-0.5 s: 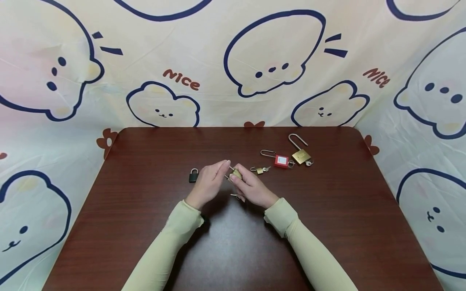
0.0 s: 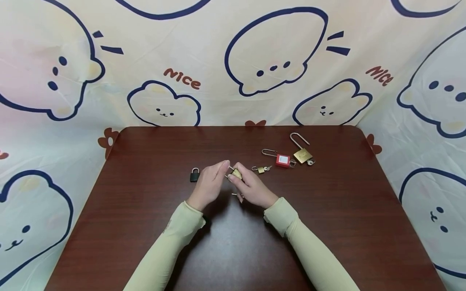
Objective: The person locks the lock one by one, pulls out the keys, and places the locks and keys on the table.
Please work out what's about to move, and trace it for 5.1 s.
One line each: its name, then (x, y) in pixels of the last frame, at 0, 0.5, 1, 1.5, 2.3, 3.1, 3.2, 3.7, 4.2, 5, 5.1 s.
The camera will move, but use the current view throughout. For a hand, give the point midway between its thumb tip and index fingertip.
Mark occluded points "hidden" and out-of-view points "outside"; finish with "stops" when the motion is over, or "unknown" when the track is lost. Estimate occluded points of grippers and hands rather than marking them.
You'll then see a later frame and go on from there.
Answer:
medium brass padlock: (237, 174) (238, 172) (242, 166) (238, 166) (235, 161) (235, 162) (235, 162) (221, 154) (227, 164) (232, 173) (232, 173)
silver keys on a ring: hidden hidden hidden hidden (240, 172) (240, 171) (240, 171) (247, 173) (277, 185) (281, 193) (282, 193)
left hand: (222, 170) (224, 168) (227, 166) (232, 166) (228, 161) (227, 161) (227, 160) (213, 152) (221, 161) (226, 171) (226, 171)
right hand: (225, 179) (225, 177) (230, 171) (228, 164) (232, 174) (232, 175) (233, 175) (243, 178) (271, 183) (277, 189) (278, 189)

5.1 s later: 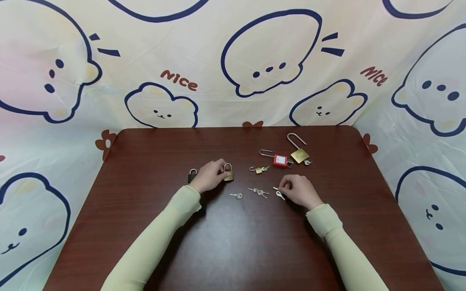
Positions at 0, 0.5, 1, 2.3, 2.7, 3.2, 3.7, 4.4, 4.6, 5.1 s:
small brass padlock: (258, 171) (258, 171) (258, 171) (259, 170) (249, 174) (249, 176) (249, 176) (247, 172) stops
small silver keys on a ring: (265, 168) (265, 168) (265, 168) hidden hidden (257, 176) (256, 176) (255, 172) stops
left hand: (224, 172) (223, 170) (228, 178) (225, 169) (236, 171) (239, 178) (240, 178) (239, 175) stops
right hand: (275, 190) (274, 189) (266, 175) (253, 171) (245, 176) (244, 178) (243, 179) (242, 174) stops

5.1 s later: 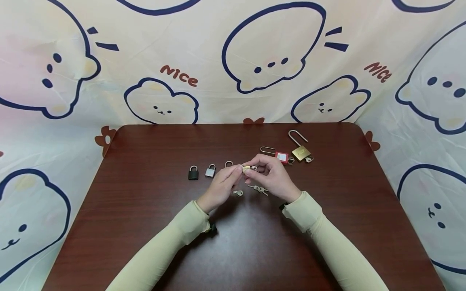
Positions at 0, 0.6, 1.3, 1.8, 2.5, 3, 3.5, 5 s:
small brass padlock: (246, 168) (244, 168) (245, 168) (244, 169) (243, 167) (241, 166) (230, 154) (248, 168)
small silver keys on a ring: (254, 167) (253, 168) (253, 167) (252, 168) (251, 168) (247, 171) (246, 176) (284, 187)
left hand: (237, 175) (232, 175) (233, 176) (235, 175) (233, 172) (240, 169) (231, 158) (242, 170)
right hand: (239, 171) (238, 170) (239, 171) (238, 171) (243, 174) (238, 179) (241, 184) (281, 188)

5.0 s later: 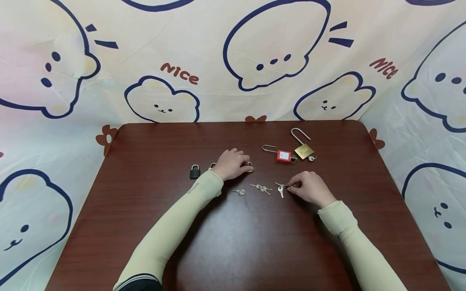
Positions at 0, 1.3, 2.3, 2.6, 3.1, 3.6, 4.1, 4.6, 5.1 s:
red padlock: (284, 156) (284, 156) (277, 152) (269, 164) (267, 165) (264, 160) (262, 161) stops
square-headed keys on a ring: (294, 158) (294, 158) (288, 157) (283, 168) (281, 168) hidden hidden hidden hidden
left hand: (244, 169) (247, 170) (249, 158) (247, 154) (242, 158) (242, 156) (245, 159) (250, 158) (253, 159)
right hand: (283, 188) (287, 167) (273, 156) (266, 166) (263, 168) (260, 160) (256, 156) stops

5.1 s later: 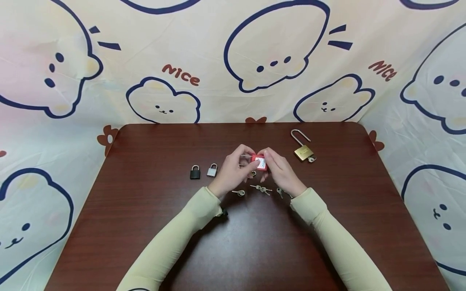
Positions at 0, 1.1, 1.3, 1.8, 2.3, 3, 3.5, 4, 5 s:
red padlock: (258, 162) (256, 163) (260, 163) (244, 152) (250, 157) (254, 161) (264, 164) (271, 159) (273, 167)
square-headed keys on a ring: hidden (268, 167) (271, 169) (300, 170) (312, 183) (315, 185) (319, 187) stops
left hand: (253, 159) (250, 158) (252, 159) (237, 148) (243, 153) (247, 156) (257, 159) (256, 152) (259, 162)
right hand: (255, 156) (262, 171) (265, 171) (299, 174) (312, 187) (298, 172) (261, 167) (268, 164) (271, 172)

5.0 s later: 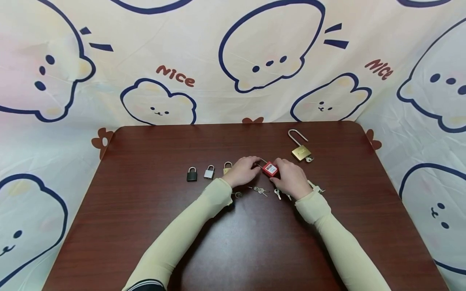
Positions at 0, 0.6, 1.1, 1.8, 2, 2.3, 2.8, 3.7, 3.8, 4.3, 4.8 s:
large brass padlock with key: (301, 152) (301, 152) (300, 151) (299, 150) (295, 149) (285, 152) (268, 166) (266, 169) (266, 169) (264, 173) (267, 174)
left hand: (256, 163) (256, 165) (256, 167) (252, 164) (249, 163) (253, 163) (259, 164) (243, 151) (241, 153) (238, 154) (241, 157)
right hand: (268, 172) (269, 171) (294, 150) (296, 147) (293, 146) (282, 150) (260, 163) (257, 169) stops

